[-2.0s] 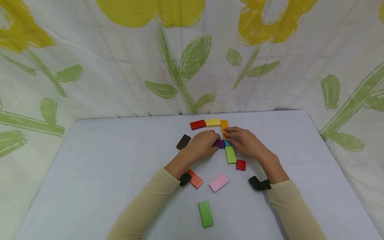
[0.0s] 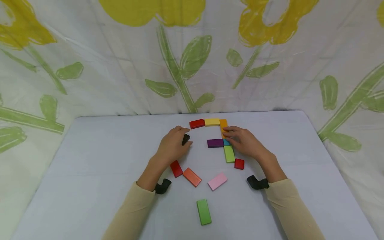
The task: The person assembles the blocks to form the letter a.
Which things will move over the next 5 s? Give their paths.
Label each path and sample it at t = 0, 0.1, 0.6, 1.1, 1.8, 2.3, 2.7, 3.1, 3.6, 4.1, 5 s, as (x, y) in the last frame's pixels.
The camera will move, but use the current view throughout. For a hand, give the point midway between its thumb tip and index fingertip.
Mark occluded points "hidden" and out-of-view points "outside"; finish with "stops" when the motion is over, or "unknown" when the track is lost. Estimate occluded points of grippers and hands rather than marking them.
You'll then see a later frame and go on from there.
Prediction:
dark brown block: (185, 139) (185, 139) (184, 139) (184, 140) (182, 140) (188, 141) (196, 145) (197, 144) stops
left hand: (189, 138) (186, 138) (183, 140) (180, 144) (178, 143) (183, 143) (191, 147) (192, 146) (194, 146) stops

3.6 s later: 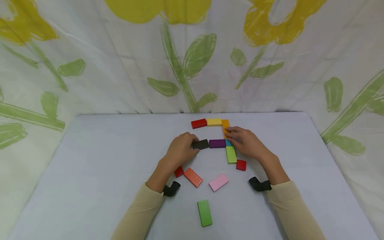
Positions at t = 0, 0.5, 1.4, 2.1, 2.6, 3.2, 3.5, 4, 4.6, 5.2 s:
left hand: (196, 146) (196, 147) (196, 148) (196, 147) (197, 147) (185, 147) (178, 159) (176, 174) stops

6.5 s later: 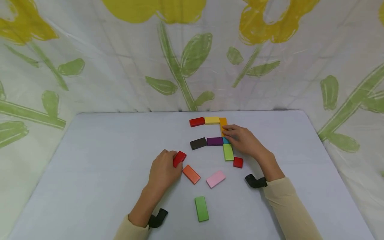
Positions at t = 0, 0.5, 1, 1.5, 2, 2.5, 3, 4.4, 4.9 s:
red rectangular block: (179, 159) (183, 154) (186, 152) (187, 153) (185, 154) (184, 145) (185, 148) (188, 157) (188, 157)
left hand: (176, 160) (181, 155) (184, 153) (185, 154) (183, 155) (182, 147) (182, 149) (186, 158) (187, 158)

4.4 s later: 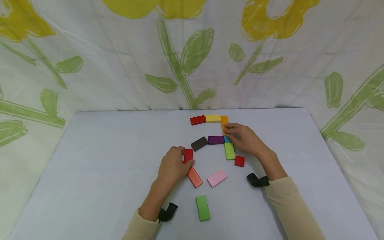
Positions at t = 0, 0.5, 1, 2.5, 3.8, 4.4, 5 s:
left hand: (187, 157) (188, 157) (187, 157) (194, 184) (199, 186) (199, 184) (200, 183)

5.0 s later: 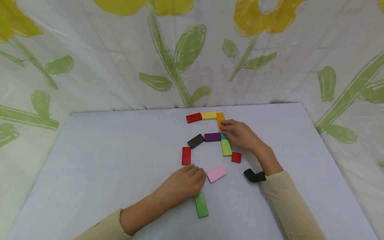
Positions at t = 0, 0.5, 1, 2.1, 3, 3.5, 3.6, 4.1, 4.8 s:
left hand: (197, 180) (188, 162) (189, 161) (189, 166) stops
right hand: (219, 131) (219, 131) (219, 131) (219, 131) (219, 131) (218, 130) (218, 130) (218, 132) (228, 149)

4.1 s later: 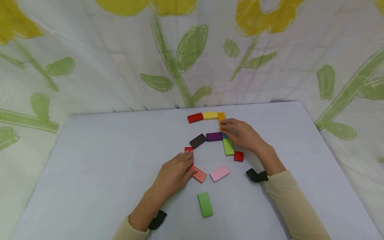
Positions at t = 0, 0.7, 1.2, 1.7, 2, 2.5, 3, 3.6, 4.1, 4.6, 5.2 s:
pink block: (220, 173) (220, 173) (220, 173) (220, 173) (220, 173) (220, 173) (220, 173) (215, 176) (215, 176) (223, 171) (233, 168)
right hand: (220, 132) (231, 148) (236, 159) (236, 160) (234, 161) (233, 163) (225, 172) (215, 178) (216, 179) (222, 176) (232, 172)

